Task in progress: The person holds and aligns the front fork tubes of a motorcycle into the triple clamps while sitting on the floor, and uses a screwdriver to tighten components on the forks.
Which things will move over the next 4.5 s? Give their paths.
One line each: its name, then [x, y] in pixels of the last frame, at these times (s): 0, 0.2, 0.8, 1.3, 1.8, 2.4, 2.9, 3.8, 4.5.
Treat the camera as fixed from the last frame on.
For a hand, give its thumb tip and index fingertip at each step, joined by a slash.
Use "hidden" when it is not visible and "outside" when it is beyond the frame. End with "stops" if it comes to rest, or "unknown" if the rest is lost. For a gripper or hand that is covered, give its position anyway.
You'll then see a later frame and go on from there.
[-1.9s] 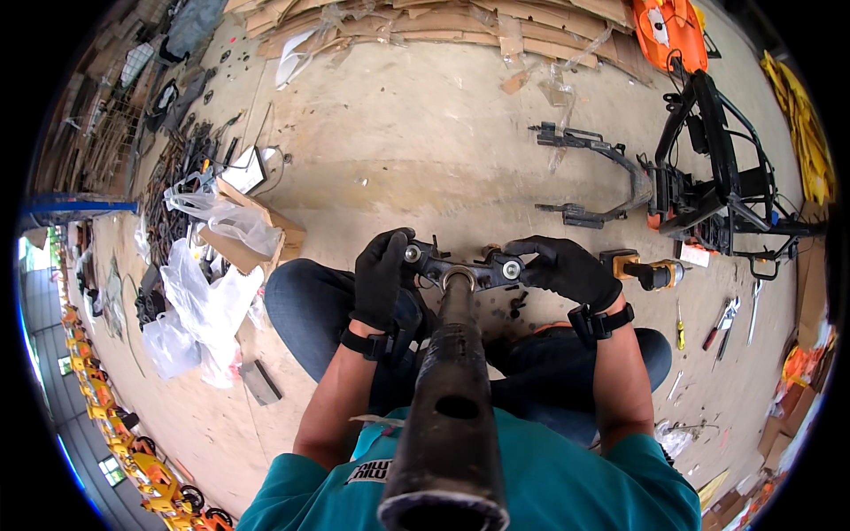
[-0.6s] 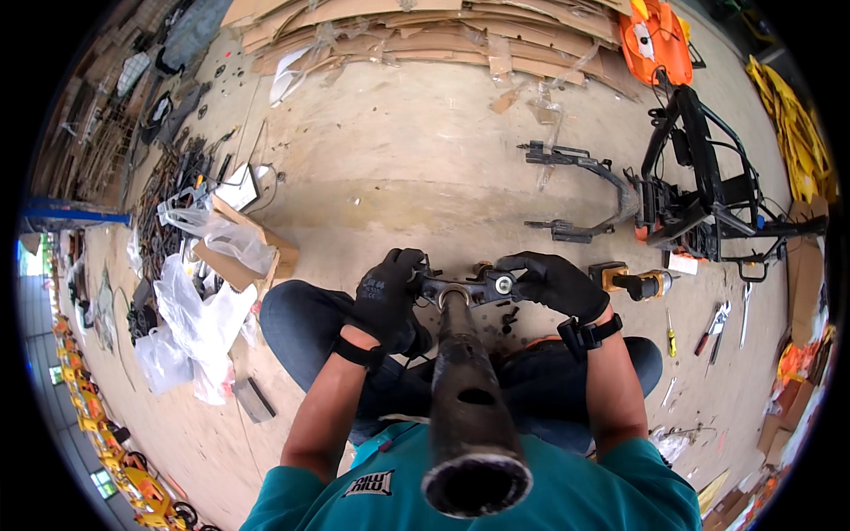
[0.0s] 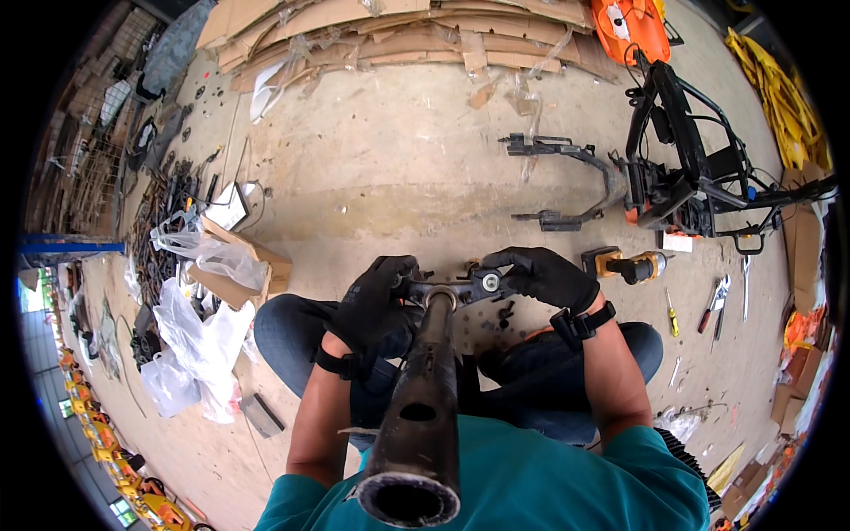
black motorcycle front fork assembly: [442, 293] [443, 297] [438, 291] [441, 294] [442, 295] [440, 293] [441, 295] [449, 302] [457, 310]
left hand: [414, 309]/[416, 262] [416, 309]/[417, 265] [417, 305]/[412, 264] [416, 307]/[415, 263] [416, 308]/[415, 267] [416, 307]/[414, 266] [417, 302]/[412, 265] [418, 313]/[412, 261] [422, 320]/[394, 270]
right hand: [509, 288]/[487, 266] [508, 287]/[487, 266] [488, 283]/[477, 251] [485, 275]/[470, 255] [483, 271]/[470, 256] [486, 271]/[470, 254] [527, 225]/[519, 209] [489, 273]/[480, 267] [496, 268]/[489, 269]

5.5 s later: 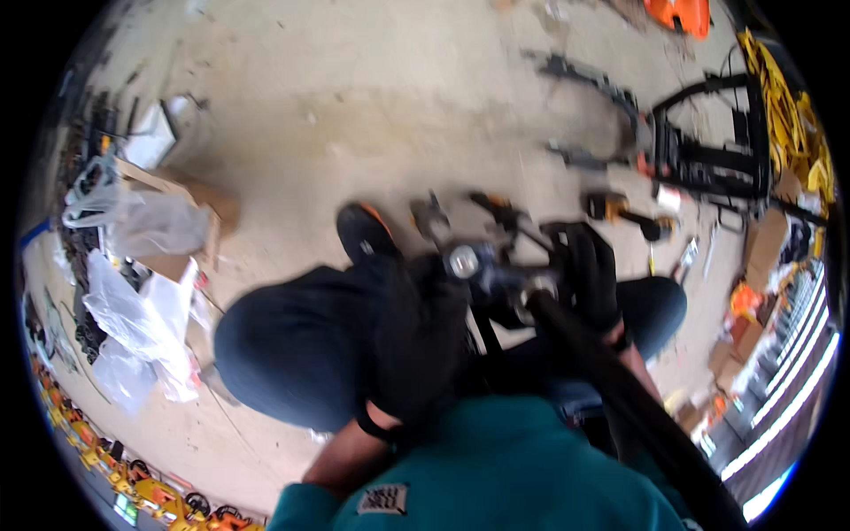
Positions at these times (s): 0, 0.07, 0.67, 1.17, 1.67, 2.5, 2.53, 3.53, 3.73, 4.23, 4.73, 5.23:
black motorcycle front fork assembly: [525, 289] [523, 287] [526, 289] [522, 300] [523, 306] [530, 296] [528, 294] [533, 294] [532, 296] [532, 281] [512, 202] [452, 194]
left hand: [463, 290]/[451, 270] [460, 290]/[450, 269] [461, 293]/[450, 272] [462, 289]/[444, 252] [463, 296]/[449, 265] [463, 267]/[454, 232] [461, 266]/[454, 229] [481, 266]/[468, 233] [478, 265]/[464, 234] [473, 252]/[469, 223] [465, 189]/[471, 189] [444, 194]/[444, 168]
right hand: [550, 273]/[563, 237] [549, 267]/[558, 236] [571, 239]/[548, 240] [566, 238]/[546, 238] [570, 243]/[547, 243] [578, 237]/[550, 242] [578, 237]/[550, 241] [584, 236]/[553, 241] [559, 258]/[555, 228] [521, 233]/[515, 199] [499, 201]/[495, 178] [475, 204]/[479, 176]

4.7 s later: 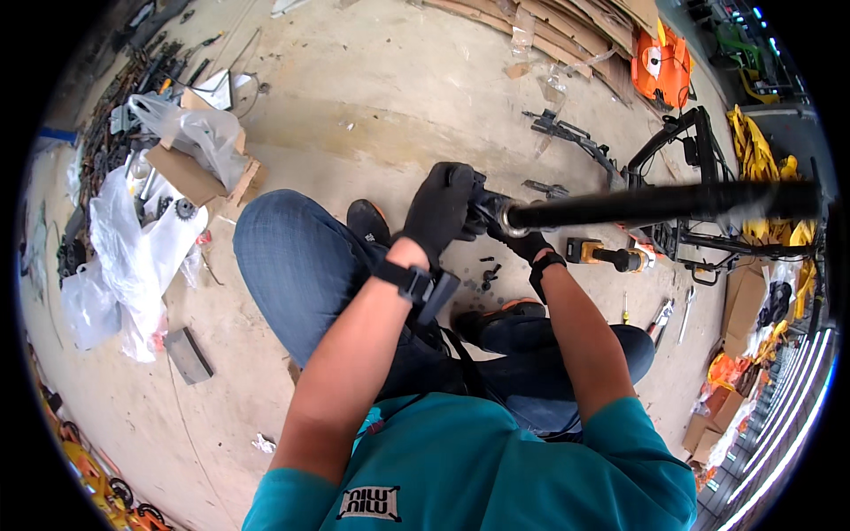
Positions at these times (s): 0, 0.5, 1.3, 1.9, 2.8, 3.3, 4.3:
black motorcycle front fork assembly: [499, 215] [452, 199] [416, 211] [420, 215] [441, 201] [483, 151] [587, 90]
left hand: [467, 168]/[470, 178] [451, 171]/[452, 160] [425, 216]/[435, 172] [409, 162]/[418, 177] [444, 170]/[441, 169] [488, 105]/[494, 101] [569, 52]/[567, 29]
right hand: [489, 228]/[487, 210] [468, 225]/[474, 204] [456, 222]/[462, 203] [500, 213]/[477, 214] [472, 198]/[476, 184] [545, 129]/[524, 134] [664, 70]/[659, 65]

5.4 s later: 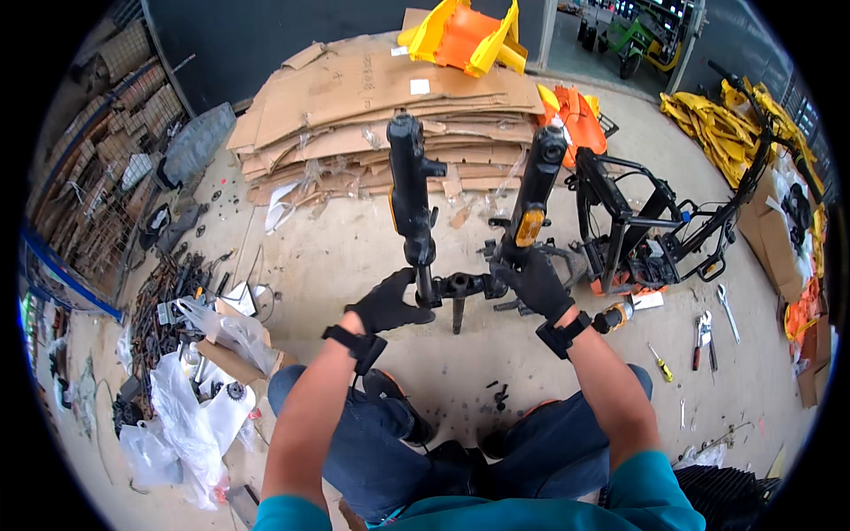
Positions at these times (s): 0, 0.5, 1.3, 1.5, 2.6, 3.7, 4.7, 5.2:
black motorcycle front fork assembly: [460, 285] [457, 289] [467, 283] [471, 284] [468, 283] [457, 276] [464, 266] [467, 274]
left hand: [430, 312]/[421, 267] [437, 232]/[420, 201] [433, 95]/[430, 123] [443, 94]/[442, 123] [445, 86]/[442, 116] [417, 77]/[418, 105] [407, 64]/[430, 103] [403, 62]/[421, 93]
right hand: [495, 269]/[498, 256] [490, 281]/[494, 263] [510, 187]/[520, 165] [525, 163]/[533, 136] [514, 137]/[520, 146] [485, 204]/[492, 175] [491, 188]/[511, 176] [487, 122]/[500, 141]

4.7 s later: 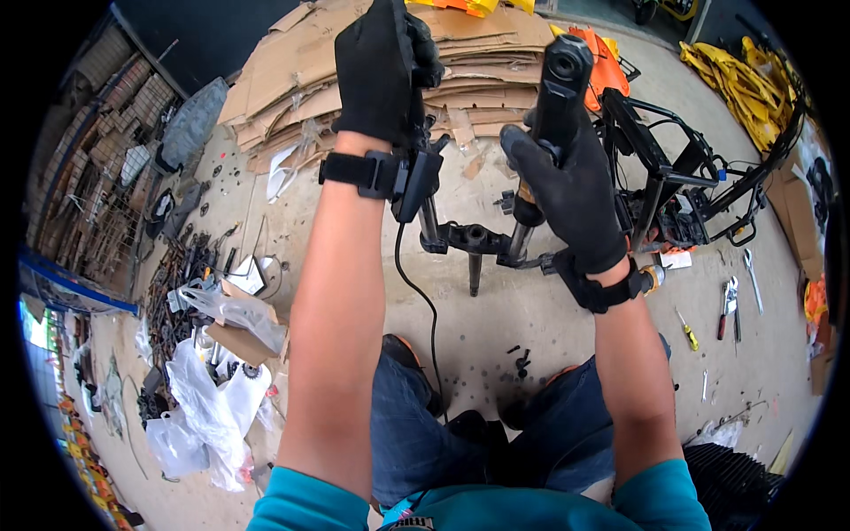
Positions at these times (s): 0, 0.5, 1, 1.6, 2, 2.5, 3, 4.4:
black motorcycle front fork assembly: [474, 238] [479, 245] [486, 247] [478, 244] [474, 248] [472, 246] [470, 249] [439, 234]
left hand: outside/[415, 34] outside/[405, 25] outside/[417, 25] [359, 5]/[420, 24] outside/[403, 18] outside/[400, 22] outside/[401, 22] [353, 12]/[386, 10]
right hand: [505, 136]/[530, 120] [493, 49]/[513, 73] [527, 55]/[519, 78] [521, 48]/[528, 78] [506, 48]/[515, 63] [505, 36]/[526, 58] [507, 39]/[527, 63] [575, 205]/[531, 169]

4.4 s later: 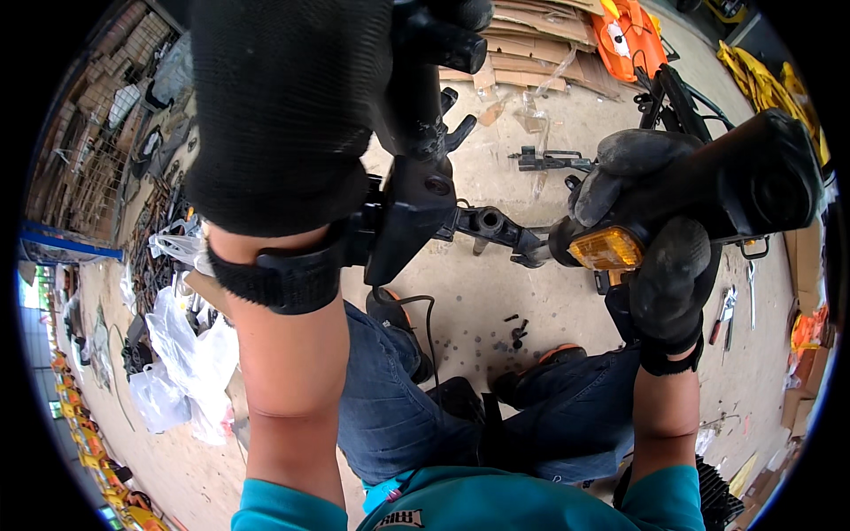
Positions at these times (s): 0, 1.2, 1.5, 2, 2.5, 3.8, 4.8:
black motorcycle front fork assembly: [490, 223] [500, 233] [475, 238] [457, 246] [459, 262] [453, 251] [459, 246]
right hand: [692, 227]/[608, 142] [691, 211]/[602, 142] [708, 245]/[622, 136] [727, 223]/[650, 135] [773, 273]/[651, 150] [755, 270]/[647, 135] [757, 251]/[651, 138]

